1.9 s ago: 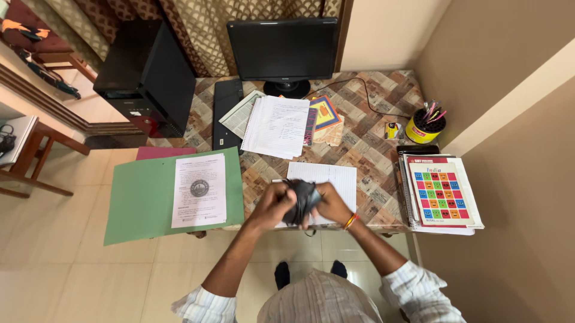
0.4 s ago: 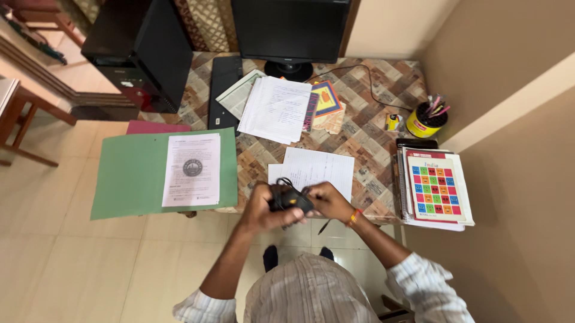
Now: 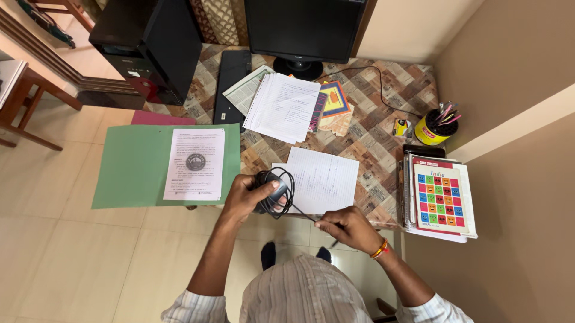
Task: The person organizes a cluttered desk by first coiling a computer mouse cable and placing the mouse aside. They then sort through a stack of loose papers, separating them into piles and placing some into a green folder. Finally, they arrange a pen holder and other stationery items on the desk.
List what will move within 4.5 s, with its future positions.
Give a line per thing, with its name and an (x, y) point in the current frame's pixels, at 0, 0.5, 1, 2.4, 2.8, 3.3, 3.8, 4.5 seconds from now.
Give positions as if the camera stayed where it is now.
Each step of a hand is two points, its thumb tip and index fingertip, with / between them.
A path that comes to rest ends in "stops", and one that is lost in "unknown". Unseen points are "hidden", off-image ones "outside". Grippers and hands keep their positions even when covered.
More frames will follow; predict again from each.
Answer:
black wired computer mouse: (270, 191) (261, 197) (254, 187) (294, 198) (277, 180) (287, 186) (296, 190) (244, 188)
left hand: (275, 184)/(278, 188) (265, 184)/(268, 187) (258, 193)/(258, 181) (301, 213)/(281, 183) (285, 192)/(264, 166) (292, 198)/(279, 173) (294, 209)/(281, 179) (250, 203)/(223, 181)
right hand: (319, 226)/(321, 226) (324, 222)/(327, 222) (320, 234)/(323, 232) (311, 215)/(314, 222) (314, 232)/(316, 234) (323, 229)/(322, 228) (309, 208)/(303, 196) (304, 213)/(290, 215)

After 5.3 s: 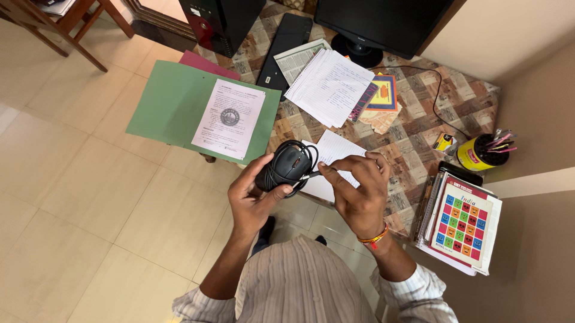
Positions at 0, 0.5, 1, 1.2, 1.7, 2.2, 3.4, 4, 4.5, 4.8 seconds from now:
black wired computer mouse: (287, 166) (292, 166) (298, 165) (303, 168) (312, 174) (306, 170) (299, 168) (298, 169) (290, 167) (298, 170)
left hand: (289, 186)/(271, 155) (295, 186)/(279, 154) (296, 181)/(282, 150) (300, 185)/(287, 152) (313, 192)/(301, 161) (300, 174)/(292, 155) (311, 185)/(296, 155) (312, 180)/(296, 155) (302, 177)/(286, 154) (310, 183)/(295, 157)
right hand: (334, 176)/(321, 166) (323, 177)/(318, 171) (325, 182)/(326, 174) (324, 184)/(324, 177) (326, 185)/(325, 164) (311, 202)/(326, 165) (301, 206)/(320, 176) (294, 216)/(296, 201) (298, 225)/(297, 211) (302, 225)/(303, 211)

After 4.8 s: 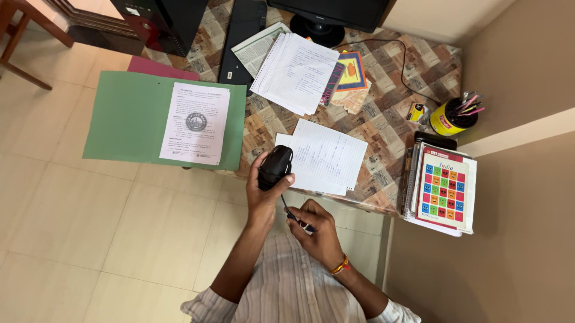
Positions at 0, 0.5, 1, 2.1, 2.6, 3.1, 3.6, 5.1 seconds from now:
black wired computer mouse: (275, 167) (288, 174) (298, 189) (301, 199) (311, 194) (314, 199) (329, 202) (331, 204)
left hand: (290, 178)/(269, 153) (299, 188)/(286, 160) (304, 202)/(298, 177) (309, 202)/(303, 179) (313, 197)/(313, 183) (327, 219)/(319, 179) (318, 202)/(317, 181) (299, 203)/(301, 198)
right hand: (289, 222)/(287, 208) (288, 226)/(286, 212) (304, 207)/(314, 171) (310, 209)/(313, 184) (307, 210)/(320, 177) (307, 208)/(317, 182) (325, 208)/(335, 184) (332, 208)/(348, 188)

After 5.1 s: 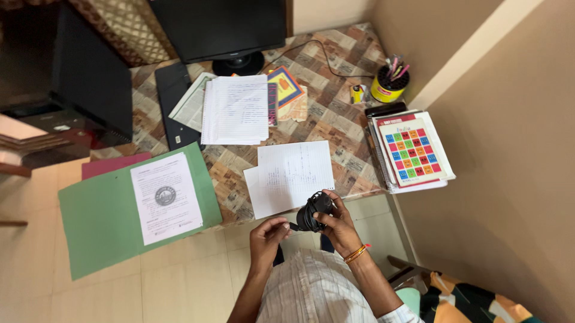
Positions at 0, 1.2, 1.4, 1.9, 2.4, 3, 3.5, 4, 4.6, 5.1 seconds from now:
black wired computer mouse: (315, 212) (334, 224) (342, 221) (380, 187) (362, 157) (356, 152) (363, 149) stops
left hand: (287, 225)/(287, 219) (311, 218)/(313, 214) (316, 217)/(319, 213) (324, 210)/(327, 202) (328, 197)/(329, 192) (319, 199)/(319, 193) (320, 199)/(321, 195) (312, 206)/(313, 200) (312, 204)/(296, 188) (309, 203)/(296, 190)
right hand: (316, 216)/(323, 190) (322, 232)/(340, 207) (329, 229)/(345, 206) (367, 197)/(382, 171) (364, 173)/(356, 146) (355, 172)/(354, 139) (366, 168)/(360, 142) (367, 159)/(357, 141) (326, 166)/(316, 142) (324, 169)/(324, 149)

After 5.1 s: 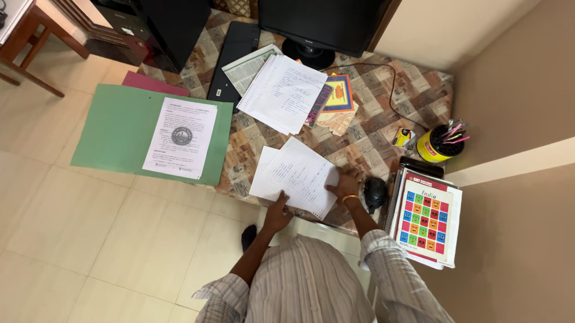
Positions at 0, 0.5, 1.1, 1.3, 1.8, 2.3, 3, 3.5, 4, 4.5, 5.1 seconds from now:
handwritten lined sheet: (305, 177) (305, 176) (316, 189) (323, 203) (310, 228) (226, 235) (142, 225) (163, 157) (173, 134) (177, 137) (173, 139)
left hand: (295, 211)/(290, 192) (299, 216)/(294, 194) (295, 211)/(292, 193) (292, 213)/(292, 193) (275, 216)/(290, 219) (197, 223)/(206, 214) (114, 209)/(127, 206) (146, 170)/(145, 163) (150, 157)/(149, 151) (156, 157)/(154, 152) (148, 160)/(149, 154)
right hand: (327, 188)/(337, 169) (323, 191)/(335, 174) (333, 207)/(340, 199) (335, 218)/(335, 214) (321, 231)/(324, 216) (262, 261)/(260, 243) (203, 235)/(201, 232) (207, 181)/(207, 180) (206, 161)/(207, 160) (208, 166)/(213, 161) (202, 174)/(208, 164)

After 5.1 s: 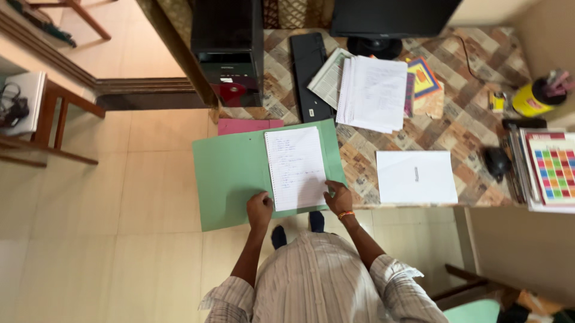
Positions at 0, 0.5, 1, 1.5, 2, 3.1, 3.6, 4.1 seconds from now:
white sheet printed "Russia": (416, 176) (416, 176) (416, 176) (419, 158) (406, 140) (324, 184) (316, 167) (318, 194)
left hand: (269, 198)/(267, 192) (297, 191)/(296, 186) (361, 187)/(355, 175) (381, 185)/(374, 179) (350, 179)/(356, 178) (310, 187)/(318, 179) (282, 187)/(262, 170) (283, 200)/(294, 181)
right hand: (325, 192)/(326, 181) (362, 196)/(366, 187) (417, 186)/(437, 171) (427, 177)/(428, 171) (423, 165)/(417, 151) (340, 182)/(335, 160) (332, 172)/(338, 171) (331, 191)/(325, 180)

